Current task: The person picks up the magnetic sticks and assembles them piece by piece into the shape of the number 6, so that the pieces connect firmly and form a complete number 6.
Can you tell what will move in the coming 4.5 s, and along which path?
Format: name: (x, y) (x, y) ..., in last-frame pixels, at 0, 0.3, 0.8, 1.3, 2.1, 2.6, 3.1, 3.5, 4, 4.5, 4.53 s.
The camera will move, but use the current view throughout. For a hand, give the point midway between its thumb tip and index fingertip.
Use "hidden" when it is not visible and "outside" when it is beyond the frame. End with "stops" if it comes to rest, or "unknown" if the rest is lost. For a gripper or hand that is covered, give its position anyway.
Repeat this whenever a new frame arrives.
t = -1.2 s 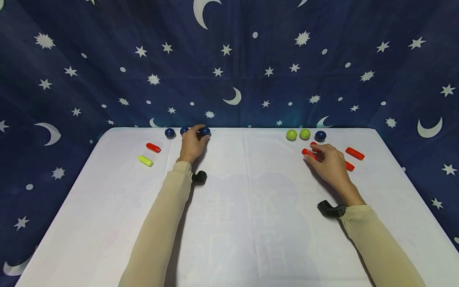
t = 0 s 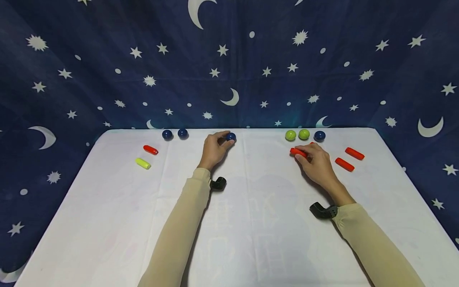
red magnetic stick: (298, 152) (273, 144) (249, 136) (245, 137) stops
lime green magnetic ball: (290, 136) (290, 136) (290, 136) (290, 136) (290, 136) (290, 136) (290, 134) (290, 135) (289, 137) (282, 135) (280, 135)
right hand: (299, 151) (272, 144) (247, 137) (244, 137) (246, 136) (262, 132) (287, 129) (290, 134) (290, 135) (283, 133) (282, 133)

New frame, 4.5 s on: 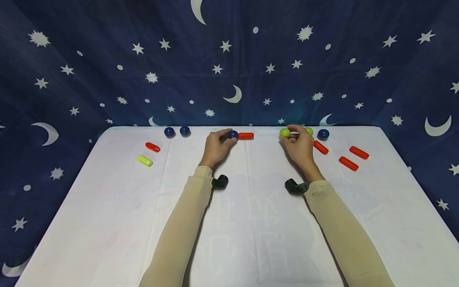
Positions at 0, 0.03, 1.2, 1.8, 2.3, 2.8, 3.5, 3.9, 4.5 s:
lime green magnetic ball: (285, 133) (283, 133) (259, 134) stops
left hand: (235, 134) (235, 134) (236, 133) (235, 133) (235, 133) (235, 133) (229, 129) (193, 126) (153, 139)
right hand: (286, 131) (285, 131) (259, 133) stops

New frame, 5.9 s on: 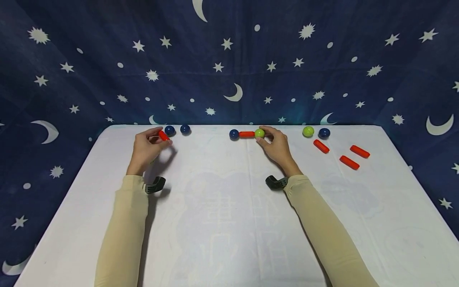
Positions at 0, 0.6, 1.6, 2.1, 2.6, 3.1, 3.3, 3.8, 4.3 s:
red magnetic stick: (164, 136) (207, 142) (235, 146) stops
left hand: (167, 134) (210, 142) (240, 146) (240, 145) (239, 145) (237, 144) (228, 139) (192, 124) (188, 128)

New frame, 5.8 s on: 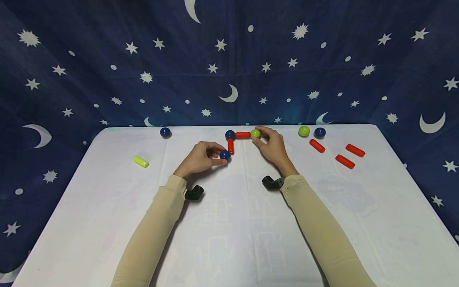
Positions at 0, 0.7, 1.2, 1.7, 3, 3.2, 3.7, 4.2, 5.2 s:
lime yellow magnetic stick: (141, 161) (141, 161) (141, 161) (141, 161) (141, 161) (141, 161) (140, 161) (142, 160) (149, 155)
left hand: (227, 157) (230, 159) (230, 159) (229, 157) (153, 145) (147, 149) (149, 159) (147, 160) (153, 156)

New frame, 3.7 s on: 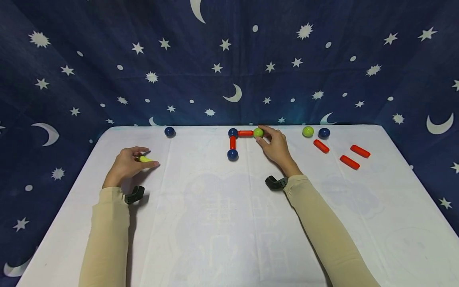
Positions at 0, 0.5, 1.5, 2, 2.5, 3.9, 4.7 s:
lime yellow magnetic stick: (145, 159) (146, 159) (154, 153) (170, 153) (185, 153) (231, 169) (232, 169)
left hand: (154, 158) (152, 159) (157, 155) (174, 155) (188, 153) (235, 172) (237, 171)

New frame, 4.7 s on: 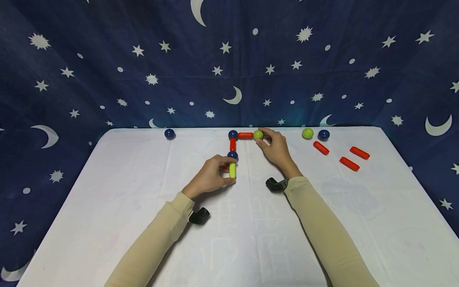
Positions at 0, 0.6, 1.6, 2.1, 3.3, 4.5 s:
left hand: (237, 173) (237, 172) (228, 163) (196, 143) (170, 130) (171, 131)

